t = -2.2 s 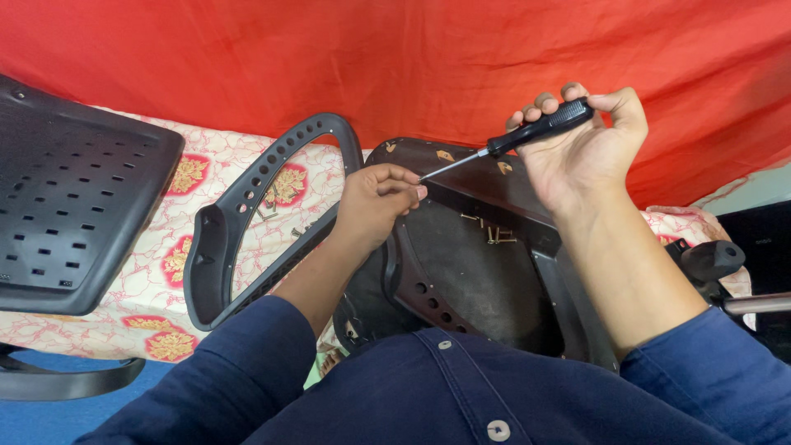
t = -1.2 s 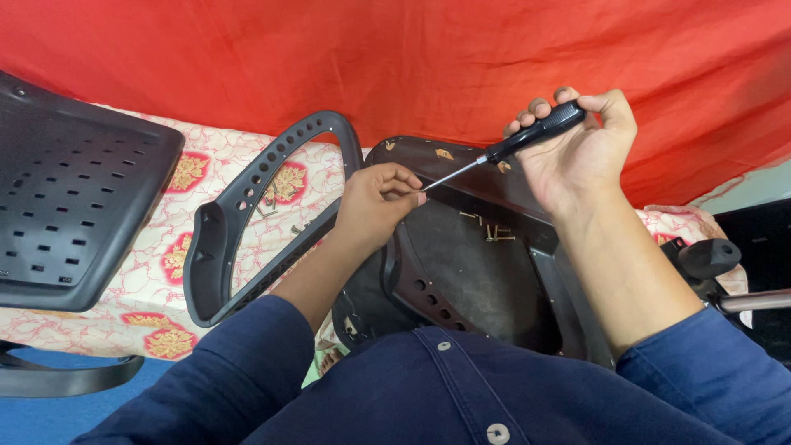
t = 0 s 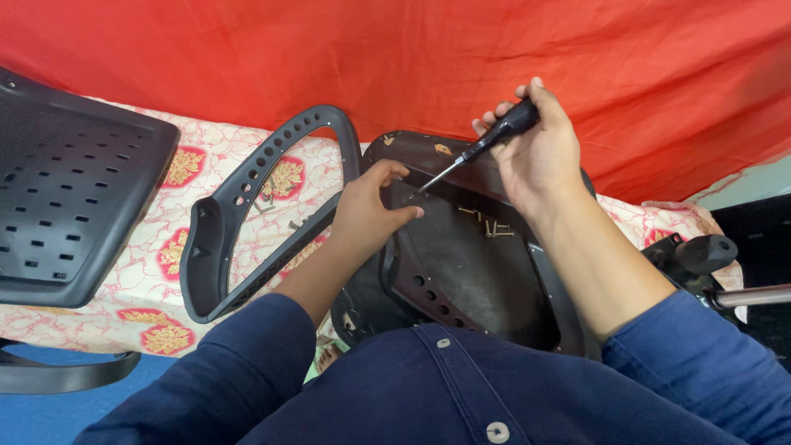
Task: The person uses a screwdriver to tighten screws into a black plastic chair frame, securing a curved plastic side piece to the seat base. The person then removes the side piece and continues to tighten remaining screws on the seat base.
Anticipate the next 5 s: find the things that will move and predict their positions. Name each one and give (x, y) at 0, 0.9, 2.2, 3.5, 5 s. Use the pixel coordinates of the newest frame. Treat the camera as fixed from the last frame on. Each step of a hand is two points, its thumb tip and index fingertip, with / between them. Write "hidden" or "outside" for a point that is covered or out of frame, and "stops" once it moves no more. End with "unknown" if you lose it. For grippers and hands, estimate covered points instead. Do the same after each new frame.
black-handled screwdriver: (487, 141) (409, 133) (398, 139) (416, 142) (514, 134)
left hand: (416, 214)/(402, 178) (403, 250)/(393, 212) (405, 253)/(395, 212) (404, 254)/(395, 213) (424, 182)/(425, 178)
right hand: (541, 81)/(523, 94) (426, 86)/(414, 93) (399, 97)/(398, 100) (428, 89)/(432, 95) (580, 77)/(570, 92)

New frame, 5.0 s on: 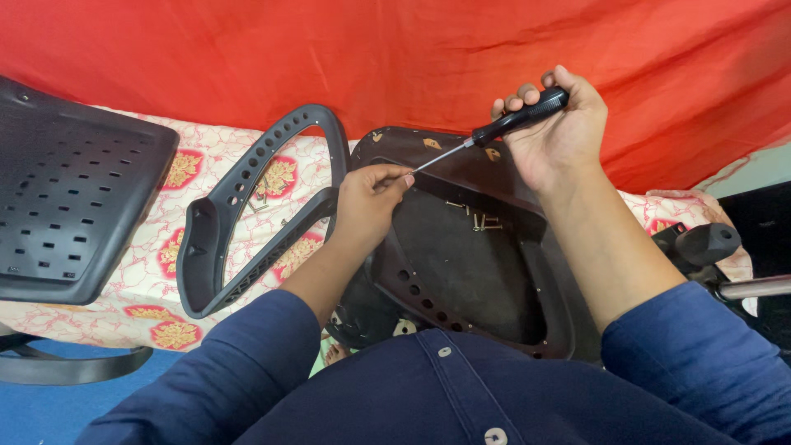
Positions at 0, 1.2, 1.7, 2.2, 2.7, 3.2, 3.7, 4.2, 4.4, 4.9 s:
black-handled screwdriver: (497, 129) (481, 123) (426, 121) (406, 130) (406, 133) (403, 136) (404, 137) (399, 141) stops
curved black plastic armrest with holes: (393, 266) (400, 263) (406, 267) (411, 270) stops
left hand: (409, 179)/(411, 176) (415, 193)/(417, 191) (405, 225)/(370, 175) (404, 235)/(375, 193) stops
right hand: (561, 68)/(551, 84) (508, 75)/(504, 77) (425, 93)/(430, 73) (400, 110)/(404, 90) (397, 114)/(401, 92) (394, 119)/(398, 98) (394, 120)/(398, 98) (388, 125)/(396, 108) stops

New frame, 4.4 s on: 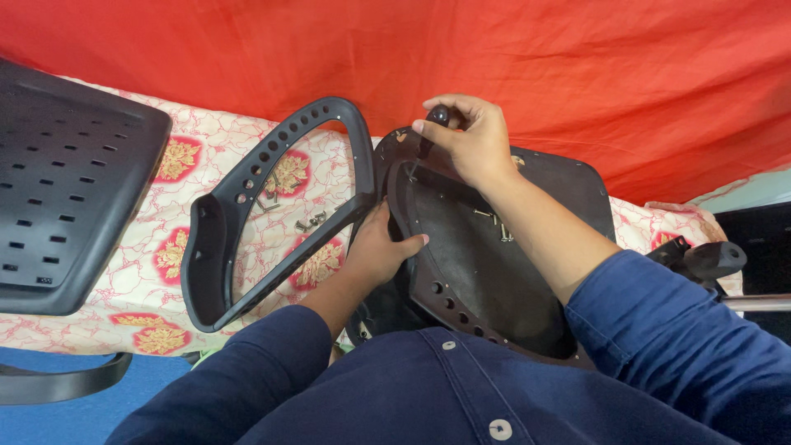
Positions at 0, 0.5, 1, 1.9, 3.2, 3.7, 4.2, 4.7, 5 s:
black-handled screwdriver: (426, 143) (426, 143) (429, 145) (430, 142) (437, 141) (443, 135) stops
left hand: (423, 241)/(392, 197) (422, 240)/(391, 197) (422, 238)/(389, 194) (422, 238)/(389, 195) (421, 242)/(384, 200) (416, 245)/(378, 198) (405, 247)/(385, 198) (409, 246)/(388, 192) (424, 242)/(414, 199)
right hand: (417, 127)/(424, 110) (417, 126)/(425, 108) (420, 129)/(427, 112) (423, 125)/(430, 107) (432, 117)/(441, 104) (449, 95)/(450, 100) (452, 96)/(459, 111) (455, 85)/(441, 111) (467, 86)/(458, 101)

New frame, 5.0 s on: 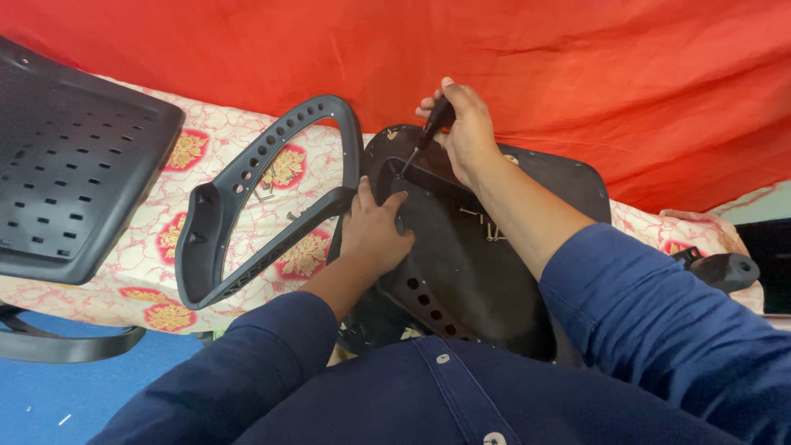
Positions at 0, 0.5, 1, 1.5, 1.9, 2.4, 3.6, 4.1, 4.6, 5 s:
black-handled screwdriver: (428, 132) (422, 132) (430, 135) (439, 139) (439, 136) (428, 133) (417, 137) (423, 146) (415, 147) (408, 147)
left hand: (409, 236)/(401, 193) (408, 232)/(399, 210) (408, 234)/(398, 217) stops
right hand: (450, 81)/(442, 96) (432, 83)/(432, 100) (454, 79)/(449, 96) (478, 84)/(470, 102) (476, 83)/(467, 101) (455, 73)/(449, 92) (436, 85)/(435, 98) (447, 102)/(432, 110) (420, 104)/(430, 120) (418, 116)/(398, 131)

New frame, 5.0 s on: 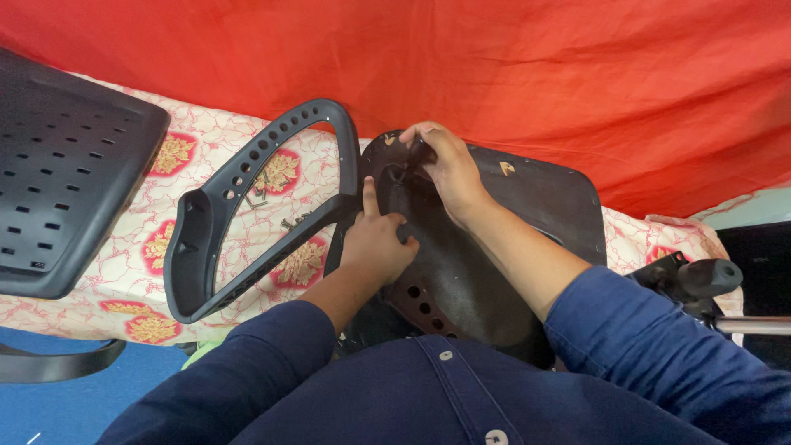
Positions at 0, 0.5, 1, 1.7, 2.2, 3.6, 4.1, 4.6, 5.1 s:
black-handled screwdriver: (417, 156) (421, 163) (420, 170) (421, 169) (424, 156) (419, 158) (418, 147) (428, 154) (435, 164)
left hand: (412, 243)/(402, 225) (412, 243)/(402, 224) (416, 247)/(406, 227) (417, 255)/(408, 237) (416, 254)/(407, 236) (433, 278)/(421, 255) (422, 228)/(424, 206) (388, 217)/(371, 188) (395, 210)/(399, 202)
right hand: (428, 126)/(407, 140) (419, 122)/(438, 126) (424, 166)/(447, 147) (419, 162)/(446, 145) (427, 170)/(433, 139) (425, 152)/(439, 121) (416, 145)/(430, 122) (419, 150)/(442, 144) (435, 154)/(454, 145)

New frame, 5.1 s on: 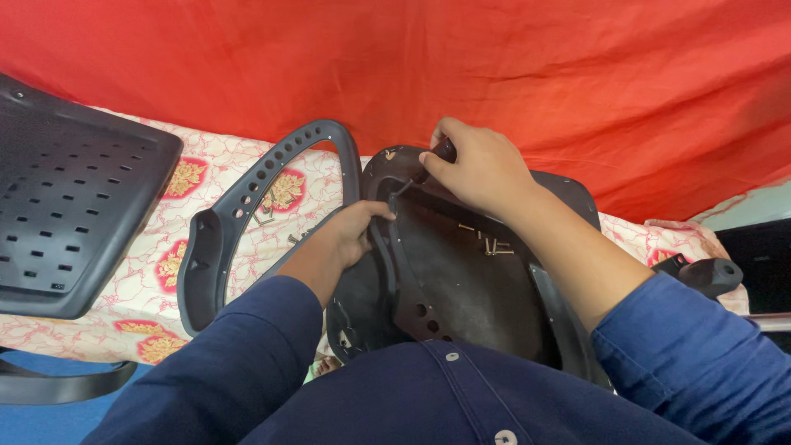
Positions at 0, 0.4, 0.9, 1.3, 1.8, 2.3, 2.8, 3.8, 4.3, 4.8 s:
black-handled screwdriver: (426, 169) (424, 180) (433, 188) (426, 185) (418, 182) (416, 179) (409, 174) (413, 173) (405, 180) (409, 179)
right hand: (425, 159)/(443, 151) (428, 176)/(443, 164) (441, 189)/(464, 173) (429, 194)/(441, 172) (424, 178)/(439, 154) (418, 183)/(433, 155) (409, 179)/(422, 153) (413, 177)/(430, 141) (395, 160)/(428, 155) (403, 160)/(438, 158)

